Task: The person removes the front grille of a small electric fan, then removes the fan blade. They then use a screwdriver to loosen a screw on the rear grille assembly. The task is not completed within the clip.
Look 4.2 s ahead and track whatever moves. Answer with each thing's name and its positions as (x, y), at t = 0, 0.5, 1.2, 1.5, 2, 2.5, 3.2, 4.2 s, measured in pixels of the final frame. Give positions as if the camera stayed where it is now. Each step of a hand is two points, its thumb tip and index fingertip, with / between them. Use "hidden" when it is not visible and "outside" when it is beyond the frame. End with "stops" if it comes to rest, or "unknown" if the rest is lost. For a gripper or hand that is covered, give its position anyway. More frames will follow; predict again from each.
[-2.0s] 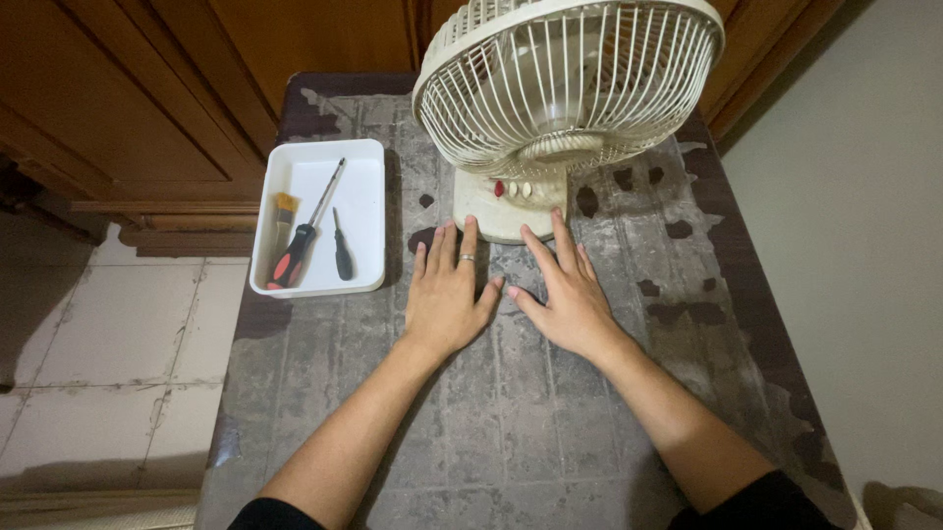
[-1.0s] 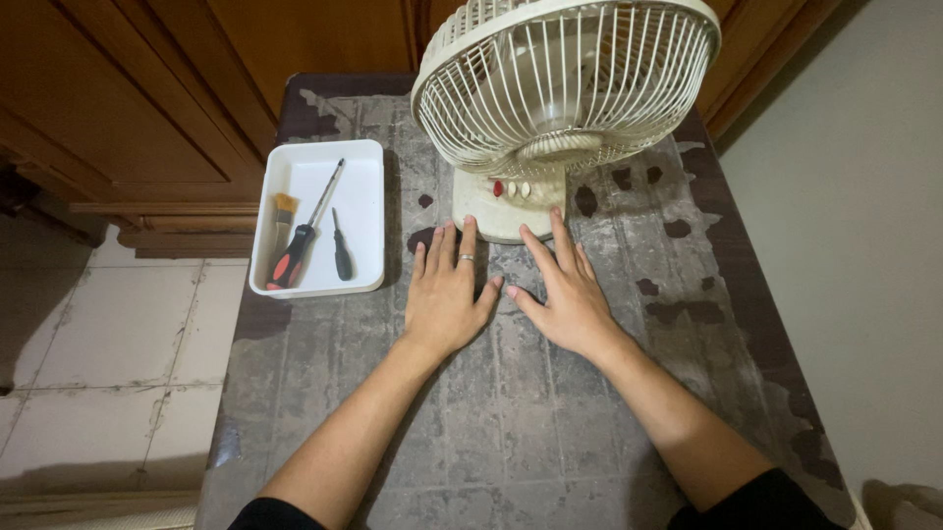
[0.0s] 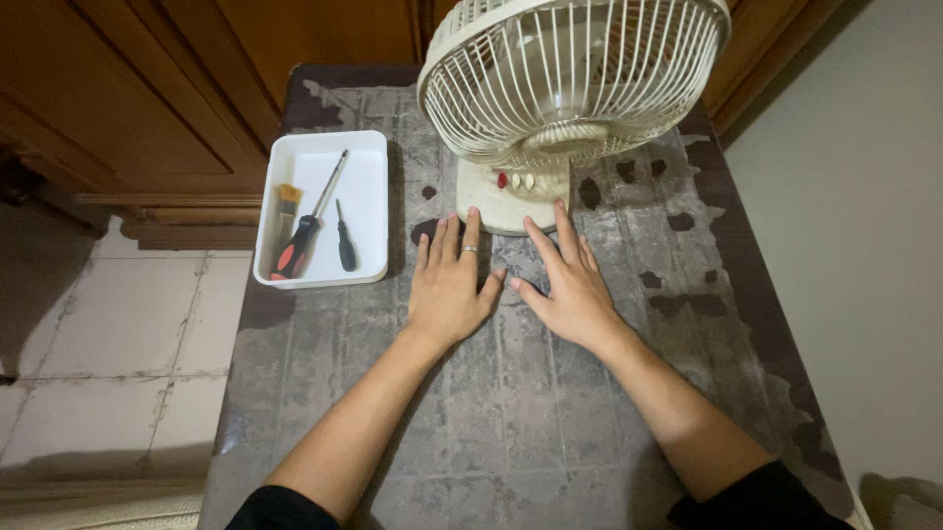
cream electric desk fan: (536, 138) (536, 138) (534, 140) (533, 128) (532, 109) (537, 100) (525, 84) (521, 86)
round white wire front grille: (569, 97) (569, 97) (563, 95) (562, 80) (564, 51) (572, 18) outside outside
left hand: (500, 273)/(467, 210) (494, 263)/(453, 205) (479, 175)/(409, 114) (493, 153)/(425, 91) (493, 105)/(427, 71) (502, 48)/(446, 33) (462, 56)/(450, 16) (467, 79)/(447, 35)
right hand: (515, 285)/(530, 217) (522, 270)/(546, 206) (606, 176)/(680, 108) (600, 158)/(685, 89) (607, 103)/(688, 57) (607, 63)/(687, 9) (621, 17)/outside (518, 76)/(594, 5)

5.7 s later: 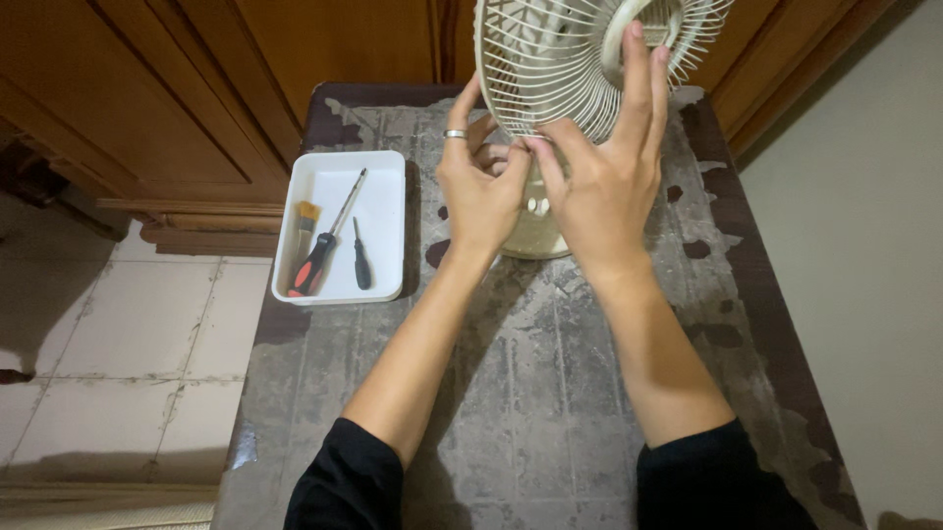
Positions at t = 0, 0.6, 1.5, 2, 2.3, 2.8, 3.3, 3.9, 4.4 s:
left hand: (522, 140)/(476, 73) (524, 141)/(482, 80) (517, 136)/(481, 78) (501, 128)/(473, 69) (497, 130)/(470, 73) (499, 123)/(471, 68) stops
right hand: (533, 142)/(548, 130) (533, 140)/(551, 138) (537, 138)/(555, 135) (540, 137)/(560, 141) (535, 139)/(557, 143) (543, 137)/(563, 140) (543, 144)/(566, 127) (579, 117)/(605, 112) (664, 83)/(730, 37)

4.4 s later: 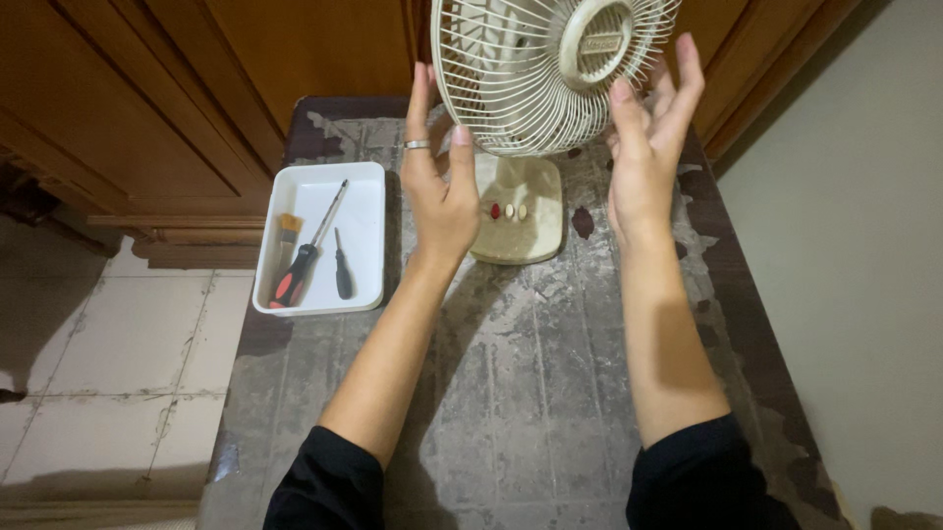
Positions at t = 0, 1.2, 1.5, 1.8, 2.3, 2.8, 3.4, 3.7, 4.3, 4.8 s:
round white wire front grille: (572, 44) (567, 52) (567, 50) (563, 48) (556, 43) (555, 38) (552, 37) (551, 40) (551, 28) (552, 32)
left hand: (460, 128)/(420, 75) (513, 143)/(437, 75) (512, 146)/(435, 72) (508, 155)/(430, 76) (494, 151)/(428, 65) (489, 146)/(420, 63) (483, 145)/(431, 90) (479, 145)/(435, 94) (484, 150)/(438, 92) (486, 153)/(441, 98)
right hand: (622, 88)/(686, 42) (592, 95)/(675, 36) (581, 103)/(680, 34) (576, 104)/(678, 40) (573, 104)/(676, 39) (568, 109)/(679, 45) (539, 113)/(675, 58) (539, 119)/(674, 60) (530, 118)/(678, 55) (531, 121)/(680, 56)

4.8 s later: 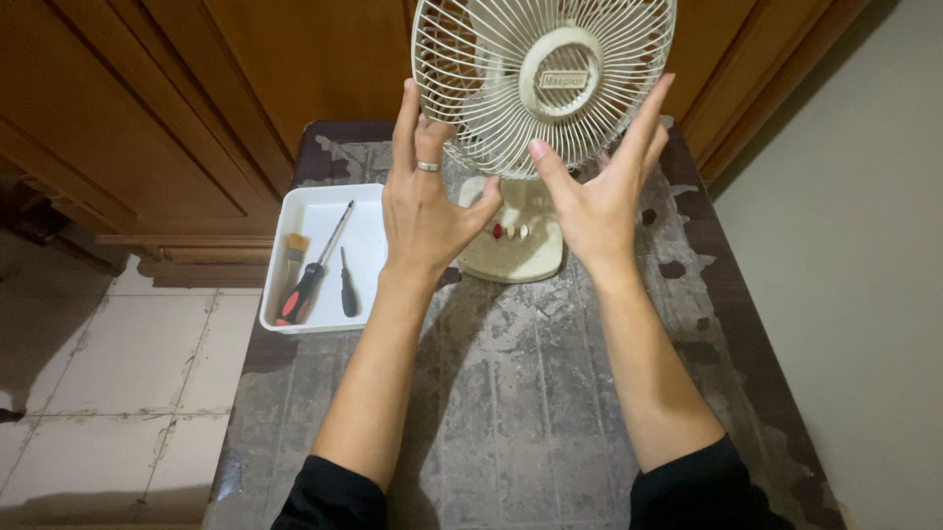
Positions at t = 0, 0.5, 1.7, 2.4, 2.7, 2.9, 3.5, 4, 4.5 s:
cream electric desk fan: (517, 149) (519, 148) (519, 149) (525, 168) stops
round white wire front grille: (551, 66) (551, 69) (550, 76) (550, 82) (570, 90) (598, 97) (681, 174) (670, 243) (661, 247)
left hand: (490, 177)/(448, 127) (496, 179)/(448, 129) (497, 167)/(427, 139) (479, 140)/(389, 74) (489, 147)/(402, 70) (512, 158)/(427, 75) (602, 228)/(550, 133) (623, 290)/(583, 208) (619, 293)/(579, 226)
right hand: (532, 147)/(672, 87) (527, 152)/(669, 84) (535, 151)/(679, 84) (573, 138)/(696, 80) (621, 114)/(723, 54) (674, 110)/(760, 58) (744, 186)/(803, 125) (712, 260)/(742, 231) (697, 275)/(738, 238)

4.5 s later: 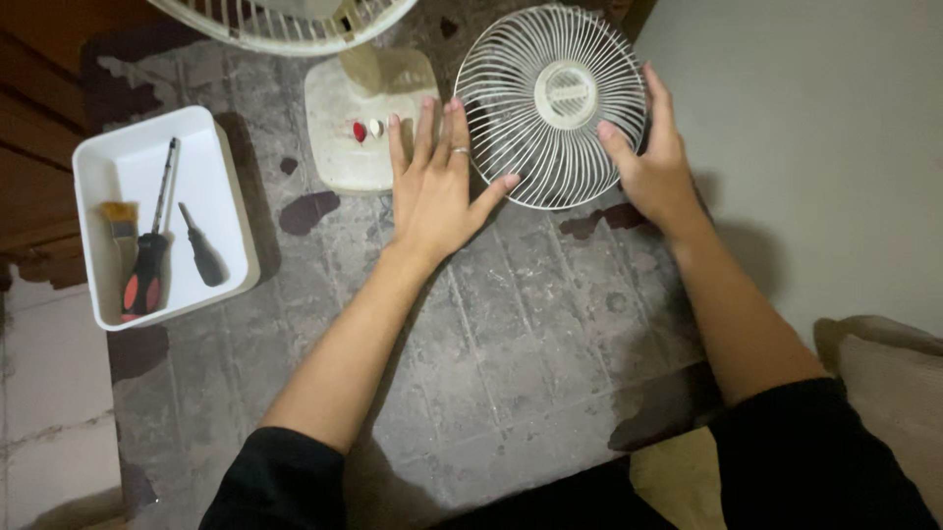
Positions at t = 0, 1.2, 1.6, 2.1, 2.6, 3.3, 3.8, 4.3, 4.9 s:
round white wire front grille: (556, 103) (547, 98) (551, 86) (551, 85) (551, 79) (551, 64) (552, 52) (552, 45) (551, 42)
left hand: (516, 177)/(448, 101) (503, 169)/(464, 110) (505, 168)/(476, 125) (502, 170)/(476, 130) (503, 170)/(477, 133) (503, 172)/(477, 123) stops
right hand: (605, 129)/(649, 66) (553, 189)/(599, 88) (554, 179)/(594, 100) (551, 182)/(572, 140) (552, 180)/(570, 123) (543, 188)/(547, 148) (543, 190)/(546, 143) (539, 195)/(545, 142) (536, 194)/(541, 139)

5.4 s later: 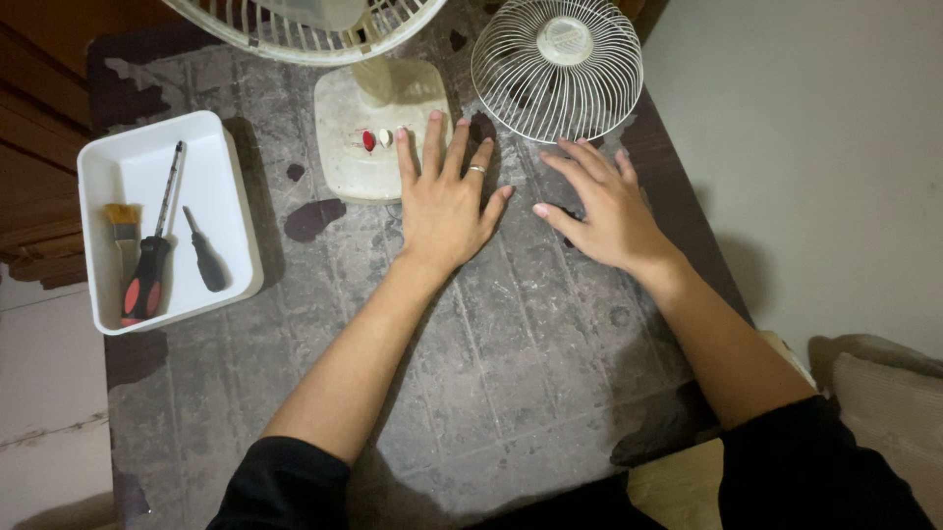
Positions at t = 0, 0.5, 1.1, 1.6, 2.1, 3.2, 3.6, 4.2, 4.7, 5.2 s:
cream electric desk fan: (362, 60) (362, 60) (362, 60) (362, 60) (362, 60) (337, 14) (329, 6) (331, 2) (332, 7) (324, 4)
round white wire front grille: (560, 59) (561, 45) (552, 6) outside stops
left hand: (506, 190)/(484, 142) (518, 178)/(502, 119) (525, 142)/(524, 77) (518, 134)/(515, 74) (448, 159)/(436, 84) outside outside outside outside outside
right hand: (538, 211)/(547, 157) (531, 203)/(541, 146) (531, 149)/(533, 105) (523, 140)/(526, 96) (461, 149)/(459, 107) outside outside outside outside outside

